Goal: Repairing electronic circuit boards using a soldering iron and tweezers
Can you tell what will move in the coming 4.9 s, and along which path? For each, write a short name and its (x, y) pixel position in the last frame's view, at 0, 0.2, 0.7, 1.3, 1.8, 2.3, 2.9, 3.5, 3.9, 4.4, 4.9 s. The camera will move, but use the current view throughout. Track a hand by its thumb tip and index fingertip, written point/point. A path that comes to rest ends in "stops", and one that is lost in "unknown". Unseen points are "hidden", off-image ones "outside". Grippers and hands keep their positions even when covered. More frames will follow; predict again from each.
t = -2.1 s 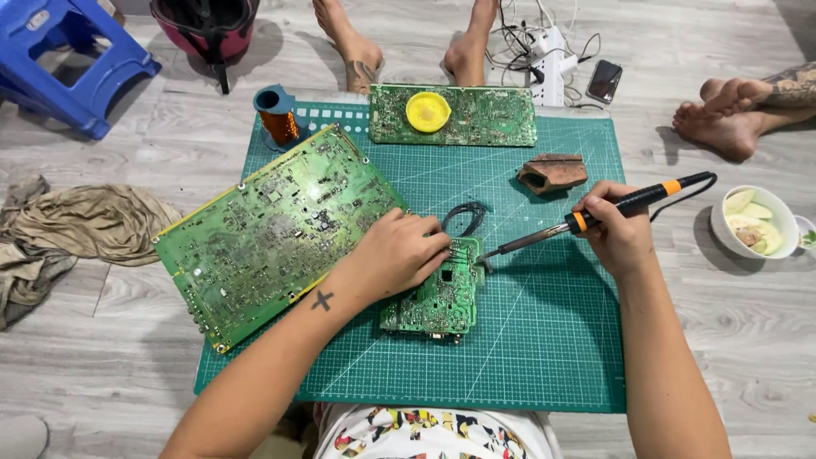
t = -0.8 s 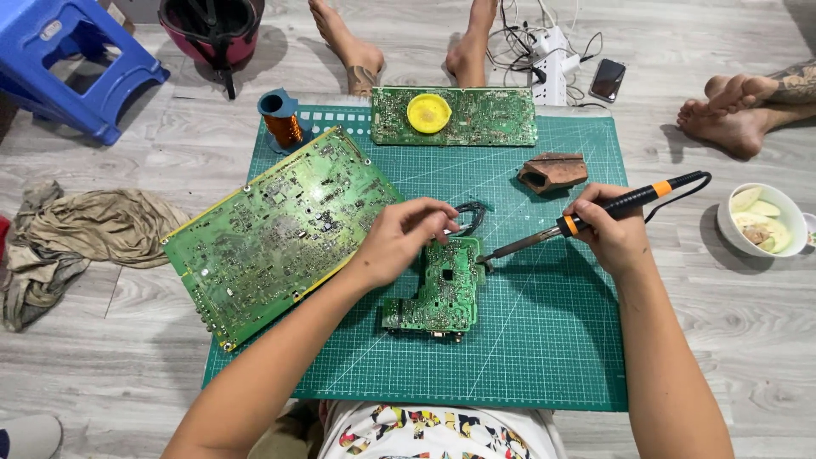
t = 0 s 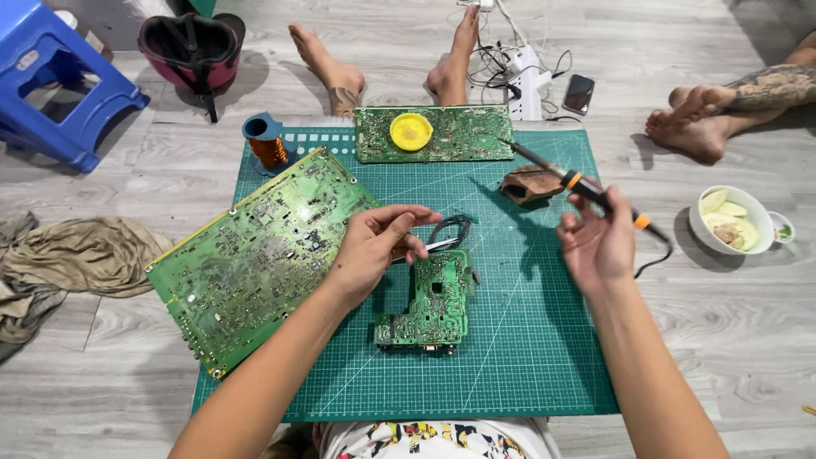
black and orange soldering iron: (578, 184) (561, 205) (554, 220) (548, 223) (548, 223) (548, 223) (560, 219) (602, 203) (630, 186) (576, 198) (572, 230)
metal tweezers: (436, 246) (436, 246) (436, 246) (436, 246) (436, 246) (436, 246) (437, 245) (421, 233) (393, 213) (421, 255) (420, 266)
left hand: (413, 213)/(427, 210) (415, 216)/(424, 191) (423, 227)/(415, 196) (372, 195)/(430, 198) (365, 195)/(431, 185) (406, 238)/(411, 226) (418, 252)/(408, 250) (414, 239)/(416, 226) (384, 220)/(384, 212) (408, 260)/(408, 252) (412, 268)/(408, 261)
right hand: (616, 188)/(593, 184) (597, 221)/(573, 216) (581, 248)/(544, 229) (506, 264)/(502, 261) (343, 329)/(319, 258) (564, 245)/(595, 225) (556, 250)/(580, 243) (605, 233)/(604, 225) (645, 195)/(650, 171) (603, 175)/(647, 179) (595, 212)/(588, 205)

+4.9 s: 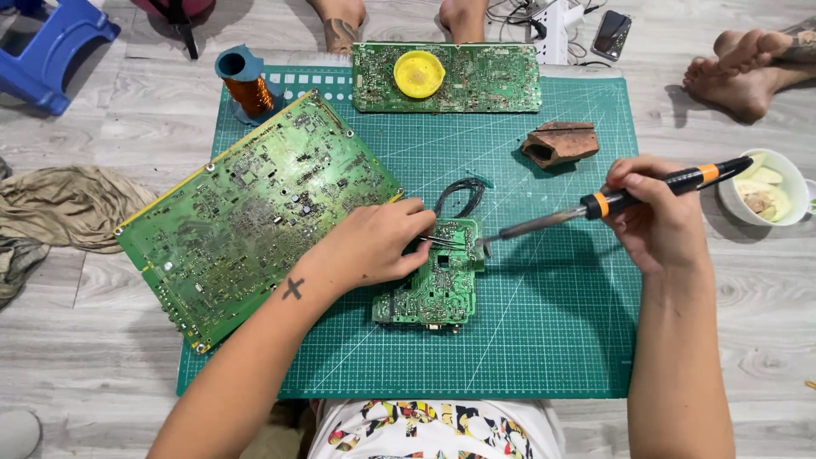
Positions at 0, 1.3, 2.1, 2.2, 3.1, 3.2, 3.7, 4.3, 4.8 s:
black and orange soldering iron: (604, 203) (592, 220) (596, 223) (596, 224) (597, 231) (597, 231) (603, 227) (611, 223) (599, 222)
metal tweezers: (430, 238) (438, 242) (433, 246) (433, 247) (428, 249) (427, 249) (424, 247) (430, 236) (448, 243)
right hand: (633, 182)/(624, 175) (612, 201)/(597, 205) (622, 205)/(603, 209) (622, 206)/(601, 211) (623, 220)/(603, 215) (625, 221)/(606, 216) (634, 207)/(610, 207) (646, 200)/(622, 205) (627, 200)/(606, 206)

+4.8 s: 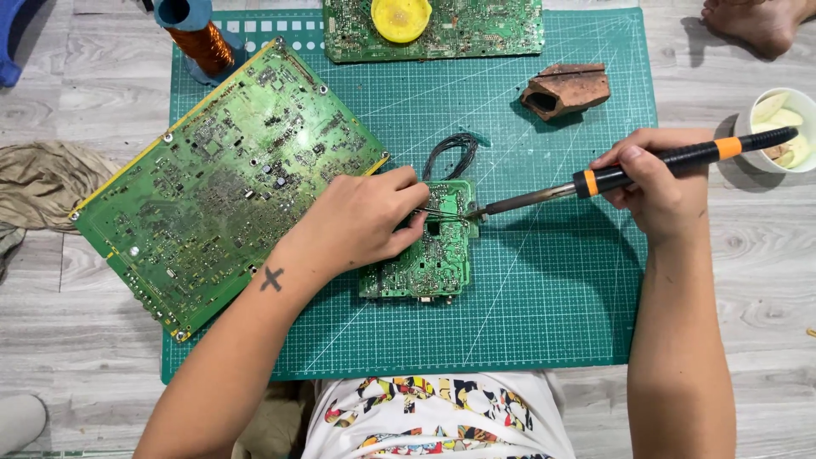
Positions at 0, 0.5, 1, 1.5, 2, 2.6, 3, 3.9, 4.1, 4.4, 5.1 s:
black and orange soldering iron: (597, 181) (596, 180) (596, 178) (604, 171) (606, 171) (714, 121) (678, 133) (597, 187) (608, 164) (601, 168) (604, 196)
metal tweezers: (430, 213) (429, 212) (423, 216) (442, 227) (459, 238) (560, 228) (482, 228) (430, 223) (411, 223) (406, 214) (426, 206)
small L-shaped green circuit board with cable: (430, 242) (430, 242) (430, 242) (430, 242) (448, 239) (549, 225) (468, 223) (449, 222) (442, 212) (442, 212) (452, 218)
left hand: (417, 212)/(407, 205) (414, 212)/(404, 206) (409, 217)/(401, 214) (391, 224)/(365, 243) (459, 287)/(427, 236) (478, 248)/(527, 207) (412, 237)/(460, 211) (409, 246)/(399, 220) (400, 228)/(386, 204) (392, 221)/(381, 198) (399, 201)/(396, 192)
right hand: (629, 154)/(605, 162) (626, 156)/(602, 163) (626, 152)/(601, 159) (638, 143)/(611, 155) (642, 143)/(614, 154) (785, 107)/(742, 111) (740, 111)/(701, 121) (629, 152)/(607, 169) (653, 127)/(639, 135) (642, 136)/(623, 155) (638, 167)/(619, 169)

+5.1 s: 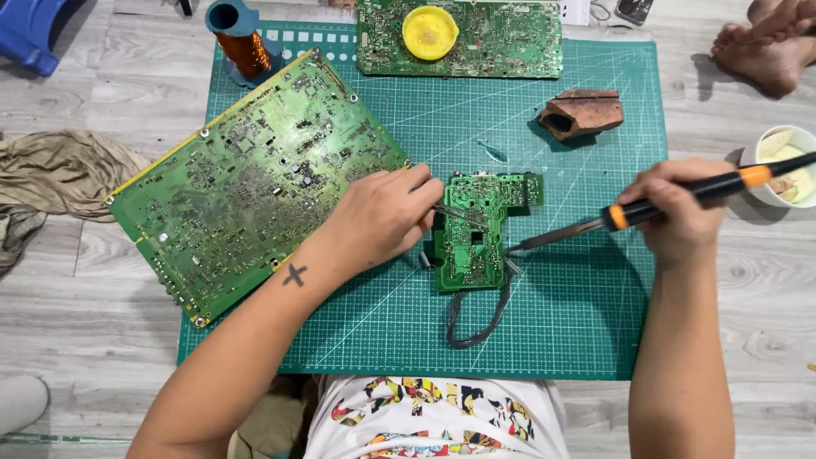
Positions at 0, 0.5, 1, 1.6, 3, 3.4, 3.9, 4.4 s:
black and orange soldering iron: (622, 215) (591, 209) (618, 197) (626, 202) (657, 197) (632, 203) (609, 207) (579, 215)
metal tweezers: (451, 213) (439, 195) (454, 241) (465, 246) (479, 224) (430, 223) (429, 231) (419, 237)
small L-shaped green circuit board with cable: (477, 227) (482, 224) (482, 224) (480, 230) (474, 207) (457, 205) (469, 220) (469, 220)
left hand: (424, 207)/(424, 197) (425, 199)/(406, 190) (440, 256)/(413, 250) (435, 301)/(440, 231) (450, 270)/(445, 206) (425, 274)/(410, 206) (422, 261)/(405, 213) (410, 236)/(380, 225)
right hand: (659, 191)/(639, 191) (627, 192)/(595, 189) (660, 176)/(628, 176) (670, 181)/(636, 186) (713, 173)/(681, 179) (680, 176)/(646, 184) (657, 181)/(610, 190) (608, 201)/(582, 198)

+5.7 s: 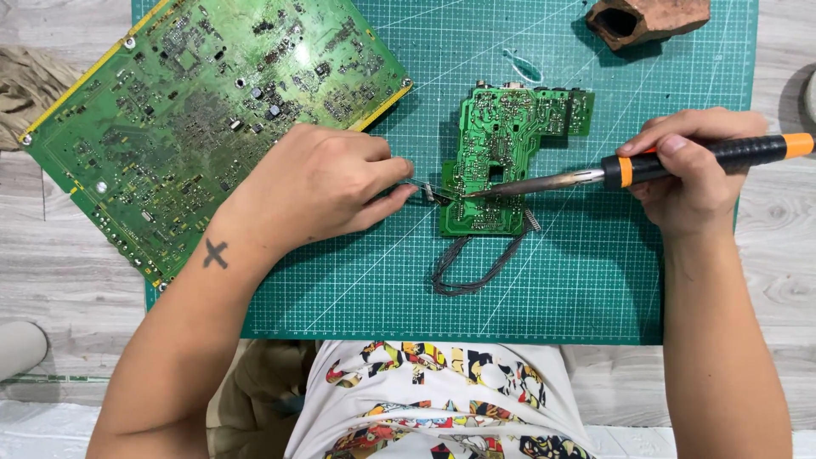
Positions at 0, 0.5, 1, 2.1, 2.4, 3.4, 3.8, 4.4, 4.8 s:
black and orange soldering iron: (629, 170) (627, 170) (623, 179) (620, 183) (620, 187) (618, 189) (622, 187) (619, 192) (616, 183)
right hand: (669, 150)/(636, 146) (668, 149)/(634, 149) (653, 164)/(635, 157) (639, 186)/(632, 158) (640, 199)/(631, 167) (633, 203)/(638, 166) (638, 199)/(640, 166) (634, 207)/(639, 172) (634, 187)/(636, 161)

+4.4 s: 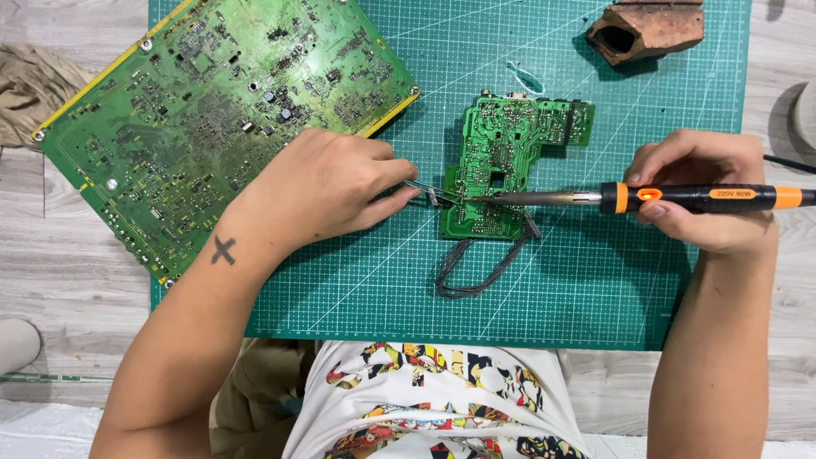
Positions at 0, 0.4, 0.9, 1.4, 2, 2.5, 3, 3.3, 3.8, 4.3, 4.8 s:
black and orange soldering iron: (625, 198) (622, 189) (618, 187) (625, 191) (625, 190) (627, 188) (621, 188) (622, 189) (625, 185) (633, 173) (629, 174)
metal tweezers: (426, 190) (424, 188) (424, 188) (424, 187) (423, 187) (421, 187) (421, 186) (419, 183) (418, 181) (394, 60) outside
left hand: (405, 184)/(391, 180) (405, 183)/(388, 182) (405, 183)/(391, 182) (402, 182)/(388, 179) (401, 182)/(390, 176) (402, 182)/(388, 179) (398, 182)/(383, 178) (398, 180)/(380, 176) (396, 178)/(381, 174) (377, 53)/(371, 48) outside
right hand: (639, 213)/(645, 179) (639, 193)/(642, 169) (639, 185)/(649, 168) (645, 196)/(648, 173) (647, 195)/(651, 171) (650, 192)/(653, 171) (640, 194)/(646, 171) (640, 197)/(648, 174) (642, 193)/(648, 172) (654, 179)/(660, 157) (651, 179)/(658, 160)

